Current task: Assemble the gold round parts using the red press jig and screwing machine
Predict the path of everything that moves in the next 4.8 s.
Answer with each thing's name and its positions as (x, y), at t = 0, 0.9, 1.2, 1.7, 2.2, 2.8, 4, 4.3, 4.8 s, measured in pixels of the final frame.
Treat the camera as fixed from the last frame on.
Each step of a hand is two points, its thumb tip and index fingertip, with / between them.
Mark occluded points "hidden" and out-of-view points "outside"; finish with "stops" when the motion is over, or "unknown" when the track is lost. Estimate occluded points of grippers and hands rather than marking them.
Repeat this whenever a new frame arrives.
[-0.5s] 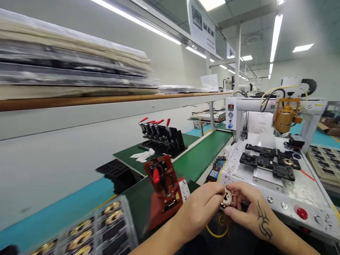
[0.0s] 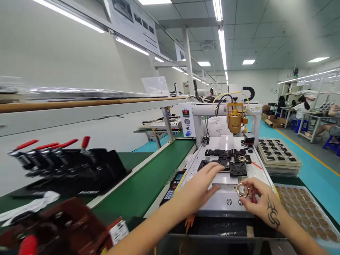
gold round part: (242, 190) (263, 161) (247, 155) (242, 157) (239, 149) stops
gold round part: (243, 159) (244, 155) (237, 141) (210, 158) (218, 217) outside (225, 246) (223, 240) (229, 238)
clear plastic film strip: hidden hidden hidden hidden hidden (225, 228) (232, 246) (232, 235) (239, 233)
left hand: (218, 183)/(227, 169) (248, 155)/(245, 153) (240, 148)/(240, 145) (212, 164)/(214, 159) (217, 228)/(221, 213) outside outside/(228, 245) (223, 252)/(228, 235) (228, 247)/(232, 235)
right hand: (242, 199)/(240, 187) (263, 166)/(262, 161) (244, 159)/(246, 157) (241, 159)/(242, 158) (263, 178)/(265, 177) (249, 238)/(243, 236) outside (243, 247)/(236, 243) (250, 230)/(249, 231)

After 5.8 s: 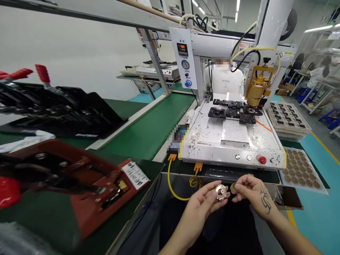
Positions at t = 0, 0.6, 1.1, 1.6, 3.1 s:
gold round part: (221, 192) (221, 196) (222, 198) (224, 197) (205, 199)
brown round disc: (234, 188) (230, 196) (221, 199) (222, 198) (201, 204)
left hand: (219, 190)/(222, 183) (218, 196)/(224, 185) (220, 199)/(225, 186) (222, 199)/(228, 186) (207, 201)/(207, 201)
right hand: (235, 185)/(236, 189) (232, 190)/(237, 199) (226, 194)/(231, 201) (227, 193)/(231, 200) (211, 204)/(196, 196)

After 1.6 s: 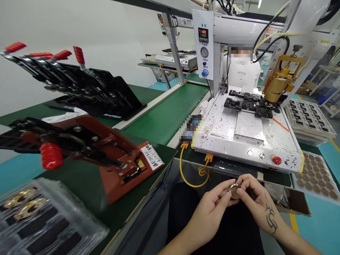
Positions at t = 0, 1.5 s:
gold round part: (235, 191) (217, 190)
brown round disc: (235, 192) (217, 190)
left hand: (234, 193)/(239, 181) (219, 192)/(219, 192)
right hand: (238, 188)/(241, 195) (222, 195)/(209, 185)

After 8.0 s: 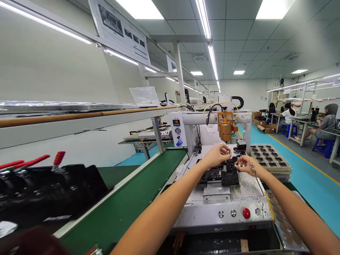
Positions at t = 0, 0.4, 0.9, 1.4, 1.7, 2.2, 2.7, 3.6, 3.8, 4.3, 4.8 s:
gold round part: (225, 150) (206, 169) (207, 217) outside outside outside outside outside outside outside outside
gold round part: (239, 164) (234, 165) (224, 163) stops
brown round disc: hidden hidden hidden hidden (207, 247) hidden hidden hidden outside (230, 227) (245, 200)
clear plastic film strip: hidden hidden hidden (226, 245) (214, 248) (216, 251) outside outside (214, 254) outside (219, 250)
left hand: (231, 156)/(230, 153) (212, 173)/(211, 168) (210, 229)/(212, 212) outside outside outside outside outside outside outside outside
right hand: (236, 168)/(238, 165) (233, 168)/(235, 168) (242, 169)/(241, 166) (260, 227)/(260, 227) (230, 250)/(221, 249) outside outside (221, 248)/(212, 249) (216, 250)/(211, 248) outside (244, 205)/(243, 203)

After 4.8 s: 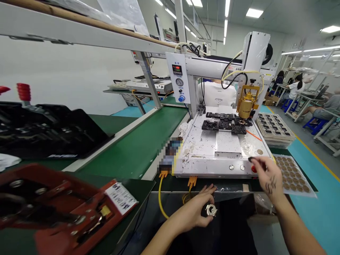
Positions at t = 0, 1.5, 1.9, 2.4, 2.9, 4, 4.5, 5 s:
gold round part: (211, 210) (206, 210) (223, 230) (217, 224) (211, 219) (209, 212) (210, 213) (211, 214)
brown round disc: (251, 159) (253, 152) stops
brown round disc: (252, 148) (252, 148) (252, 148) (252, 148) (252, 148) (225, 206) (214, 214) (214, 215)
clear plastic film strip: (222, 189) (219, 198) (238, 211) (265, 203) hidden hidden hidden hidden
left hand: (208, 222)/(212, 210) (203, 220)/(208, 209) (218, 240)/(224, 229) unknown
right hand: (252, 163)/(251, 161) (227, 212)/(224, 214) (254, 205)/(257, 208) (269, 187)/(271, 183) unknown

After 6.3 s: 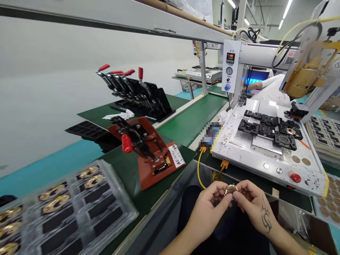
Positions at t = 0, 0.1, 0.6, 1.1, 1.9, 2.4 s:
gold round part: (231, 191) (230, 190) (219, 188) (209, 170) (174, 158) hidden
gold round part: (161, 166) (161, 166) (161, 166) (161, 166) (158, 166) (60, 196)
brown round disc: (231, 190) (230, 189) (223, 183) (215, 164) (180, 155) hidden
red-handled press jig lever: (126, 143) (126, 143) (126, 143) (121, 100) (116, 105) (116, 105)
left hand: (233, 194)/(231, 193) (231, 192)/(230, 194) (205, 190)/(207, 182) (103, 97)/(105, 123) (167, 161)/(163, 165) (79, 197)/(85, 186)
right hand: (233, 193)/(234, 192) (232, 195)/(232, 184) (225, 192)/(216, 182) (207, 178)/(205, 167) (170, 163)/(170, 157) unknown

